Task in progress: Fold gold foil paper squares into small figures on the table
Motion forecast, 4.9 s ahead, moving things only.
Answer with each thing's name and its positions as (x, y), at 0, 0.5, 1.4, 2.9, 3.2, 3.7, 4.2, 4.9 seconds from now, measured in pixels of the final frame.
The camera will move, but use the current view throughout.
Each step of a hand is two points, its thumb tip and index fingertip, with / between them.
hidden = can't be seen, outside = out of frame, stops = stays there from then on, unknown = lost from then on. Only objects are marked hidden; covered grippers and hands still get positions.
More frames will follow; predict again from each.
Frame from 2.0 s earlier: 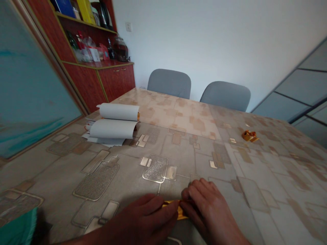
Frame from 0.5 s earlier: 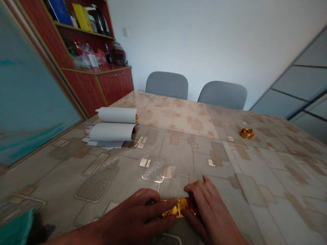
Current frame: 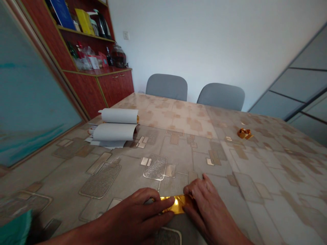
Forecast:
gold foil paper sheet: (177, 204) (178, 203) (179, 203) (176, 199) (178, 192) (179, 188) (179, 207) (180, 196)
left hand: (159, 231)/(177, 217) (162, 244)/(181, 216) (170, 218)/(171, 216) (171, 206)/(173, 203) (174, 191)/(171, 199) (173, 186)/(169, 193) (177, 203)/(174, 209) (174, 189)/(171, 199)
right hand: (187, 202)/(186, 202) (186, 198)/(186, 202) (185, 199)/(186, 200) (179, 200)/(181, 206) (187, 190)/(186, 190) (184, 188)/(188, 202) (180, 204)/(182, 207) (203, 178)/(200, 194)

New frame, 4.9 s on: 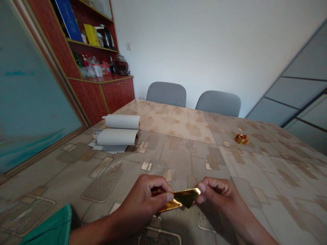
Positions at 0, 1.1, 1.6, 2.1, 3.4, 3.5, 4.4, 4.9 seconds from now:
gold foil paper sheet: (180, 199) (179, 198) (179, 192) (178, 191) (180, 199) (182, 199) (184, 197) (184, 189)
left hand: (173, 193)/(171, 202) (173, 185)/(174, 184) (176, 192)/(172, 193) (176, 190)/(173, 186) (176, 204)/(171, 195) (179, 218)/(175, 204) (171, 198)/(179, 198) (174, 193)/(175, 183)
right hand: (201, 181)/(198, 197) (188, 189)/(189, 200) (189, 187)/(189, 195) (187, 188)/(185, 196) (191, 190)/(188, 185) (193, 188)/(190, 176) (193, 184)/(197, 175) (192, 183)/(200, 179)

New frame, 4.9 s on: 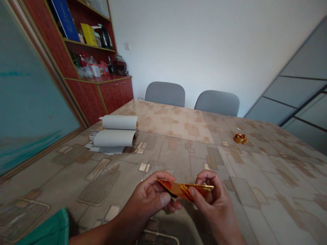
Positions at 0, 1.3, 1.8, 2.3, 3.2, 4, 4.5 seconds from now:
gold foil paper sheet: (182, 191) (172, 192) (173, 192) (170, 188) (170, 194) (171, 195) (171, 191)
left hand: (171, 195)/(173, 185) (170, 181)/(168, 182) (174, 192)/(171, 186) (175, 194)/(172, 188) (175, 194)/(169, 189) (175, 192)/(170, 187) (177, 201)/(174, 194)
right hand: (190, 184)/(199, 179) (185, 202)/(176, 192) (178, 209)/(170, 205) (178, 197)/(180, 203) (178, 214)/(173, 214) (181, 216)/(174, 214) (174, 197)/(182, 204)

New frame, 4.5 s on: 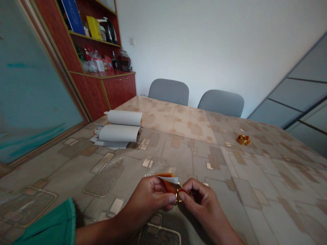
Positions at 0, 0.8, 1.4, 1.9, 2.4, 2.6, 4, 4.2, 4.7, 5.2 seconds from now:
gold foil paper sheet: (174, 187) (174, 187) (173, 186) (173, 185) (173, 185) (173, 184) (173, 185) (173, 185) (174, 202) (198, 218)
left hand: (181, 197)/(177, 190) (181, 193)/(179, 191) (181, 192)/(179, 191) (181, 190)/(179, 188) (180, 189)/(177, 188) (180, 187)/(177, 186) (181, 190)/(176, 192) (181, 192)/(176, 195) (184, 210)/(184, 199) (184, 225)/(195, 216)
right hand: (178, 194)/(185, 201) (176, 199)/(180, 205) (179, 196)/(182, 201) (180, 194)/(185, 193) (180, 193)/(185, 197) (181, 194)/(184, 195) (182, 195)/(184, 198) (182, 199)/(185, 200) (189, 196)/(190, 195) (190, 196)/(194, 200)

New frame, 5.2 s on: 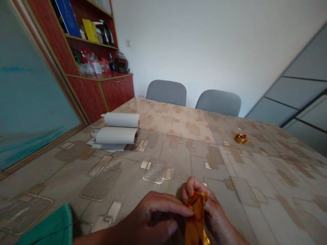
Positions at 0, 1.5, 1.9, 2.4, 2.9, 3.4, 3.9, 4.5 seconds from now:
gold foil paper sheet: (196, 219) (176, 191) (178, 199) (176, 192) (175, 194) (177, 195) (175, 191) (174, 192)
left hand: (182, 226)/(193, 216) (173, 187)/(173, 182) (177, 195)/(168, 190) (176, 195)/(166, 192) (180, 203)/(168, 197) (179, 199)/(172, 202) (179, 193)/(169, 196) (179, 200)/(172, 197)
right hand: (188, 196)/(192, 201) (178, 209)/(167, 204) (183, 215)/(173, 205) (188, 207)/(178, 205) (175, 202)/(185, 205) (176, 200)/(184, 206) (180, 199)/(182, 201) (178, 198)/(181, 204)

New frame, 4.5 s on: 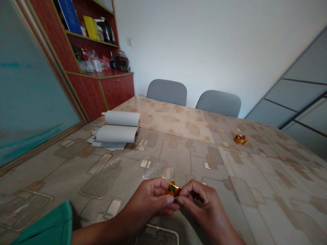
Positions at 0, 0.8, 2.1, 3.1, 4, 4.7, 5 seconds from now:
left hand: (179, 198)/(172, 196) (181, 200)/(186, 201) (180, 199)/(184, 199) (179, 194)/(188, 198) (176, 194)/(180, 184) (177, 193)/(170, 194) (178, 194)/(172, 193)
right hand: (178, 196)/(181, 203) (177, 194)/(179, 201) (179, 194)/(183, 195) (179, 195)/(182, 203) (182, 195)/(185, 187) (177, 199)/(183, 204) (179, 194)/(184, 203)

